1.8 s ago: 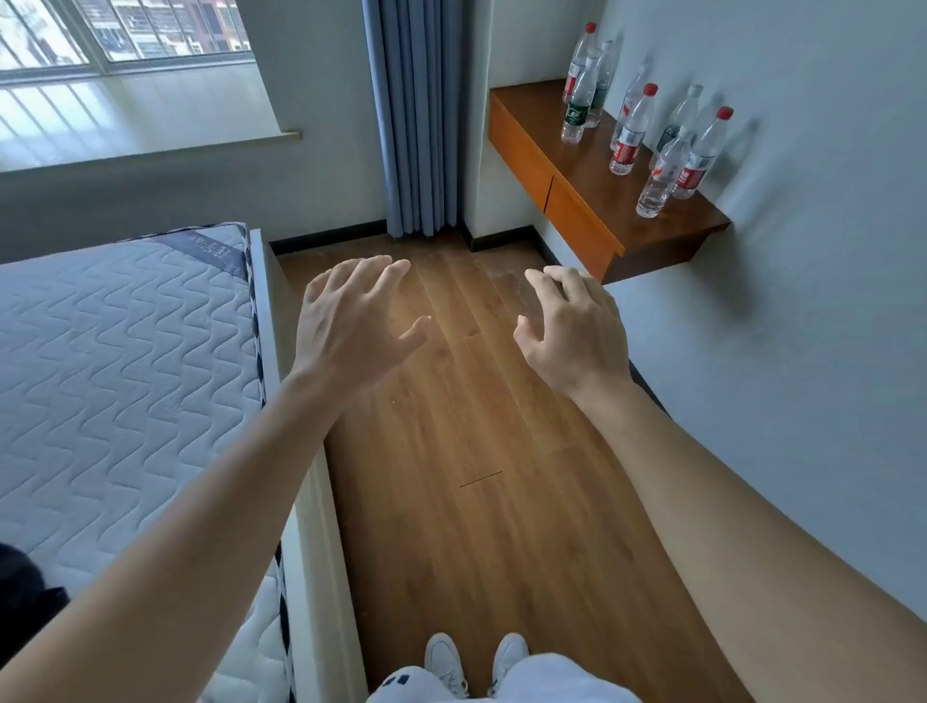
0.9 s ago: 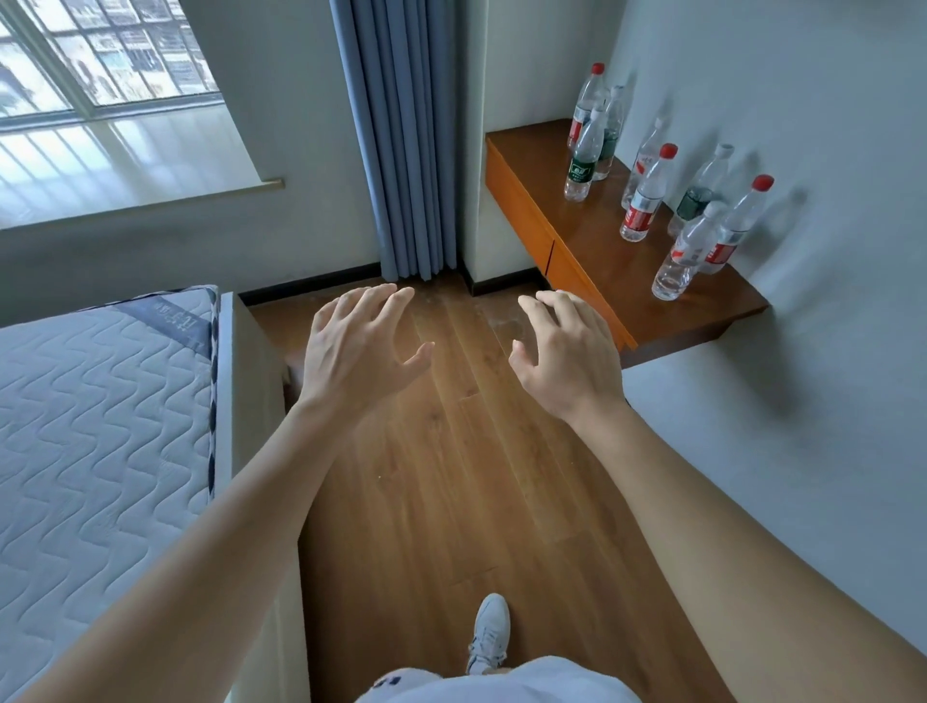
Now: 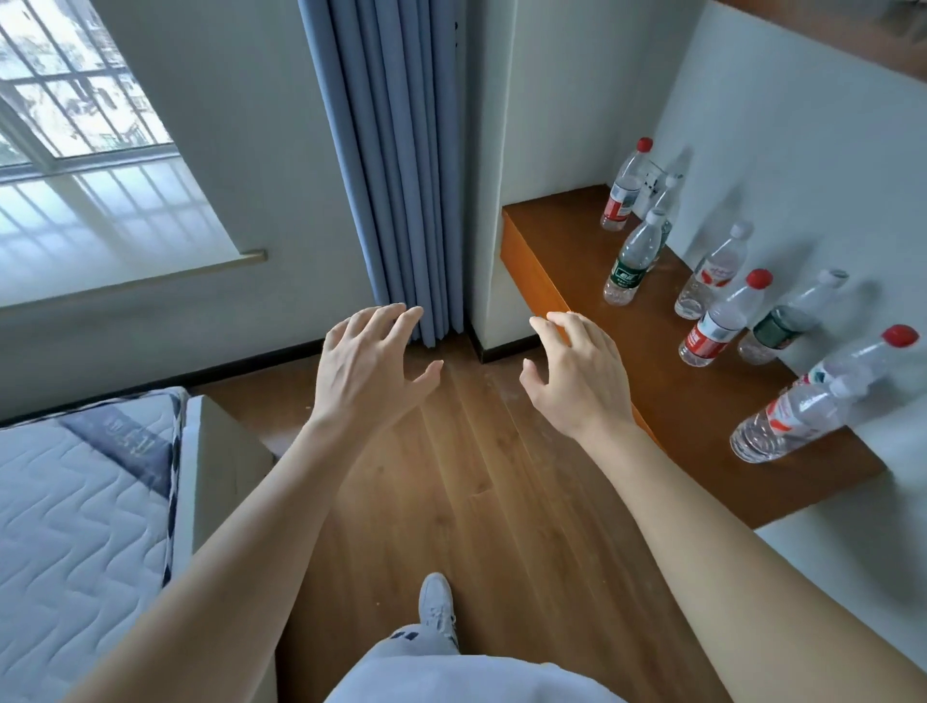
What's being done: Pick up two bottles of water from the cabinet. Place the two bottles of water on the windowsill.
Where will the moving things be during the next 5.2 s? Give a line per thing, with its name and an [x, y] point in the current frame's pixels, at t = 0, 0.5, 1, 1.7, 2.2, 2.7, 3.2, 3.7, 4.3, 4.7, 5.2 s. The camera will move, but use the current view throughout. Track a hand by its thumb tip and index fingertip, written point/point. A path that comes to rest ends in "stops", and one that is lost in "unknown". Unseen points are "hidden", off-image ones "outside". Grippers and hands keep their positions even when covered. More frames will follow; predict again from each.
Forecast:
green-label water bottle with white cap: [633, 262] [633, 262] [633, 262] [633, 262] [639, 261] [676, 229] [712, 180] [617, 143] [398, 175] [262, 205] [117, 195]
red-label water bottle with red cap: [720, 322] [720, 322] [720, 322] [720, 322] [723, 329] [759, 273] [807, 229] [708, 175] [487, 165] [354, 175] [204, 153]
left hand: [436, 361]/[412, 311] [488, 268]/[478, 232] [601, 250]/[596, 224] [624, 268]/[622, 232] [647, 274]/[650, 244] [691, 239]/[691, 211] [735, 188]/[731, 165] [648, 143]/[630, 121] [428, 166]/[398, 163] [294, 190]/[258, 191] [146, 178]/[106, 181]
right hand: [533, 364]/[542, 329] [559, 298]/[576, 271] [673, 313]/[701, 296] [692, 318]/[747, 332] [691, 311]/[736, 325] [731, 246]/[783, 271] [764, 217]/[821, 214] [671, 161]/[714, 164] [462, 173]/[479, 153] [332, 186]/[346, 172] [181, 170]/[198, 149]

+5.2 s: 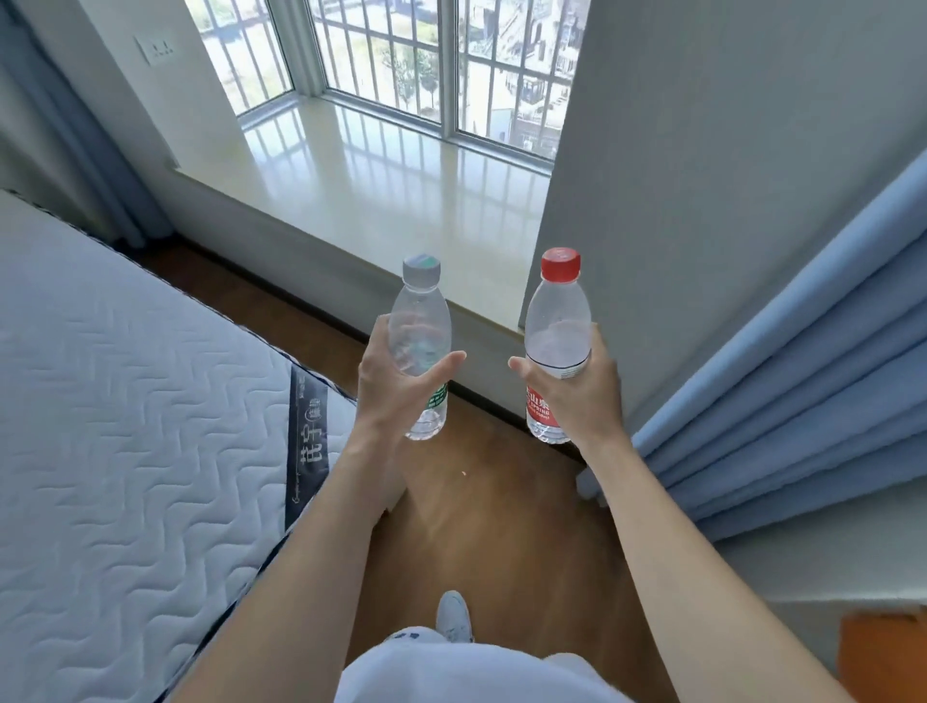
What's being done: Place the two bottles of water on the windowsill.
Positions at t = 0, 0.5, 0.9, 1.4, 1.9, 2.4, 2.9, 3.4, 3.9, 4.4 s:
green-label water bottle with white cap: [420, 348] [366, 240] [344, 169] [298, 140] [191, 103] [101, 66] [77, 24] outside outside [217, 39]
red-label water bottle with red cap: [556, 346] [476, 235] [424, 158] [364, 124] [263, 97] [182, 71] [155, 43] [190, 27] [237, 28] [261, 59]
left hand: [463, 356]/[422, 327] [398, 248]/[365, 230] [370, 172]/[339, 165] [321, 144]/[290, 141] [218, 110]/[188, 105] [131, 78]/[101, 68] [105, 36]/[77, 30] [144, 11]/[126, 2] [201, 19]/[198, 18] [234, 62]/[233, 56]
right hand: [511, 361]/[554, 335] [440, 246]/[473, 224] [400, 171]/[421, 155] [348, 129]/[360, 120] [243, 101]/[257, 91] [159, 71]/[174, 63] [134, 42]/[144, 34] [171, 29]/[185, 23] [220, 34]/[235, 30] [242, 60]/[262, 64]

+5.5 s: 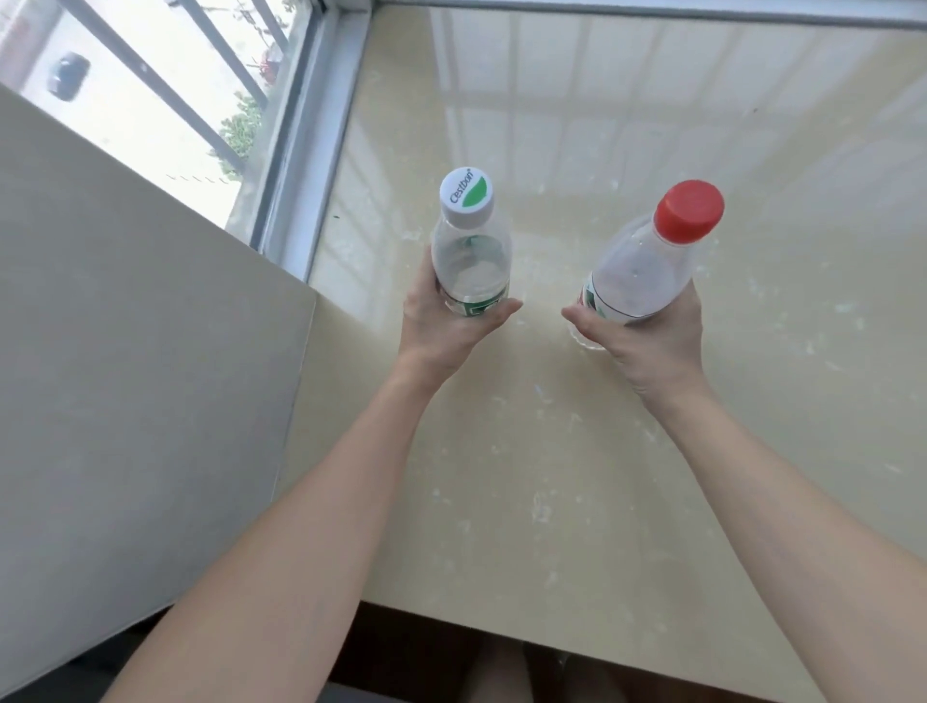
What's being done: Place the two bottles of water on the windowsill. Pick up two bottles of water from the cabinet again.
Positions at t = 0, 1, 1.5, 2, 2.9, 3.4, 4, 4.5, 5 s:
green-label water bottle with white cap: [472, 258] [478, 280] [478, 280] [478, 280] hidden hidden hidden hidden hidden
red-label water bottle with red cap: [637, 272] [634, 293] [634, 293] [634, 293] [634, 293] hidden hidden hidden hidden
left hand: [513, 308]/[467, 260] [388, 325]/[338, 206] unknown
right hand: [566, 306]/[614, 278] [798, 330]/[796, 226] unknown

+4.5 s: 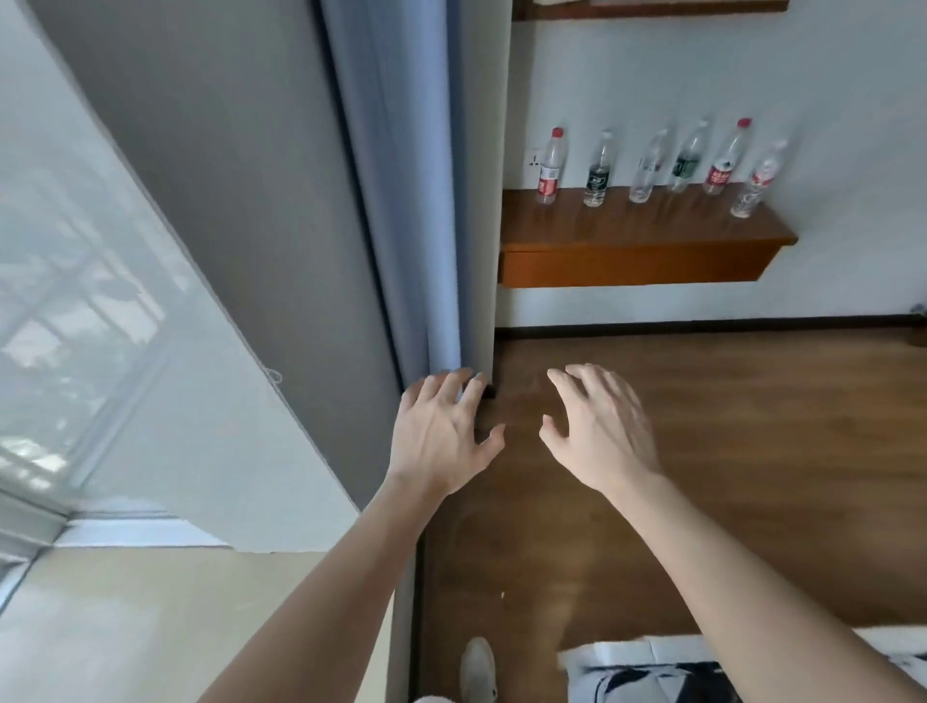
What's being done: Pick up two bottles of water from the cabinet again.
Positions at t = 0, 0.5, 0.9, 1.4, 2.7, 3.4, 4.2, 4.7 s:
red-label water bottle with red cap: [550, 167] [550, 167] [550, 167] [550, 167] [550, 167] [551, 163] [562, 115] [537, 122]
green-label water bottle with white cap: [600, 170] [600, 170] [600, 170] [600, 170] [600, 170] [599, 165] [612, 108] [578, 113]
left hand: [496, 427]/[475, 386] [546, 308]/[532, 280] [596, 237]/[583, 212] [613, 183]/[598, 160] [564, 175]/[538, 166] [566, 163]/[547, 155] [579, 111]/[557, 105] [557, 114]/[532, 112]
right hand: [553, 421]/[562, 381] [584, 314]/[600, 285] [628, 247]/[641, 223] [641, 192]/[649, 173] [596, 179]/[612, 167] [586, 172]/[600, 163] [597, 111]/[608, 103] [566, 115]/[570, 107]

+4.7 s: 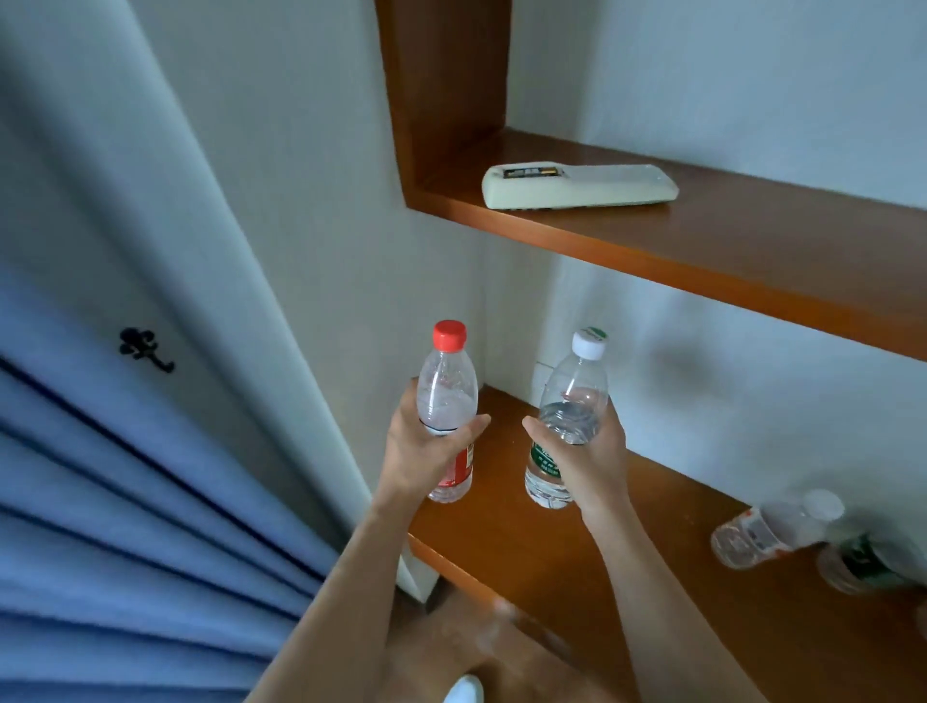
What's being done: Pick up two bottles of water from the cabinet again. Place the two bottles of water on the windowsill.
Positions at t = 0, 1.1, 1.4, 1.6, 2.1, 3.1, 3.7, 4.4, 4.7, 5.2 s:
green-label water bottle with white cap: [566, 419] outside hidden hidden hidden hidden hidden hidden hidden hidden
right hand: [527, 420]/[567, 389] outside unknown

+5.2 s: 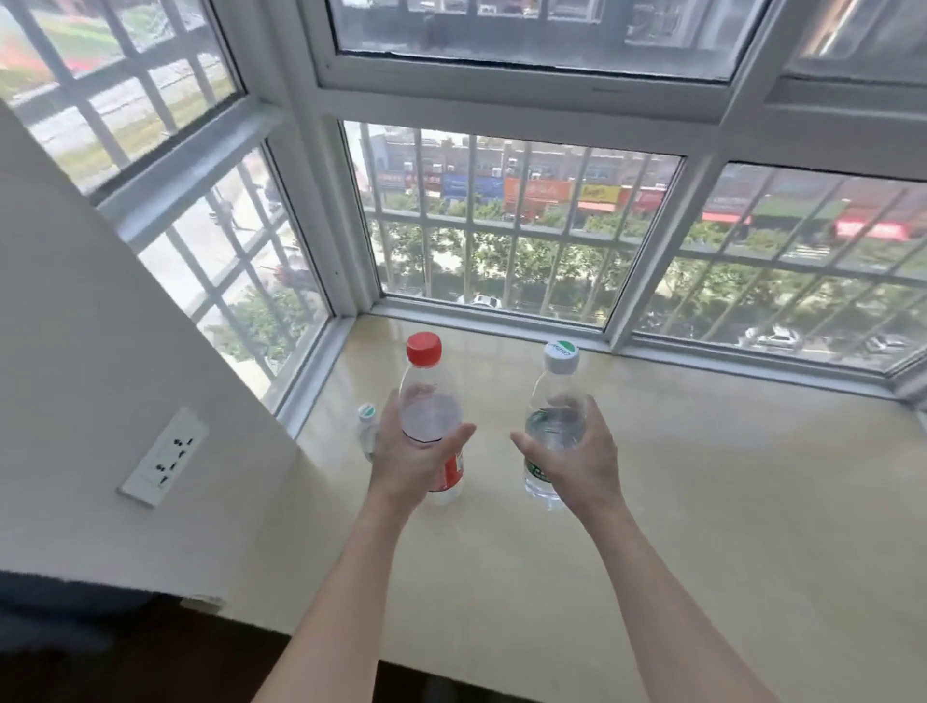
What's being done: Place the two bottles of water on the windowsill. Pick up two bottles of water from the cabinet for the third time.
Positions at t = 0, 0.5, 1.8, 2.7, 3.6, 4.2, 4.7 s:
red-label water bottle with red cap: [432, 416] [512, 429] [516, 473] [525, 474] stops
green-label water bottle with white cap: [553, 423] [611, 447] [572, 481] [585, 487] stops
left hand: [473, 433]/[439, 396] [542, 450]/[517, 422] [529, 500]/[513, 475] [510, 519]/[495, 463] [568, 408]/[542, 343] [697, 409]/[683, 338] outside
right hand: [512, 440]/[547, 410] [572, 459]/[608, 438] [551, 498]/[573, 480] [591, 530]/[616, 487] [598, 418]/[617, 370] [763, 435]/[793, 384] outside

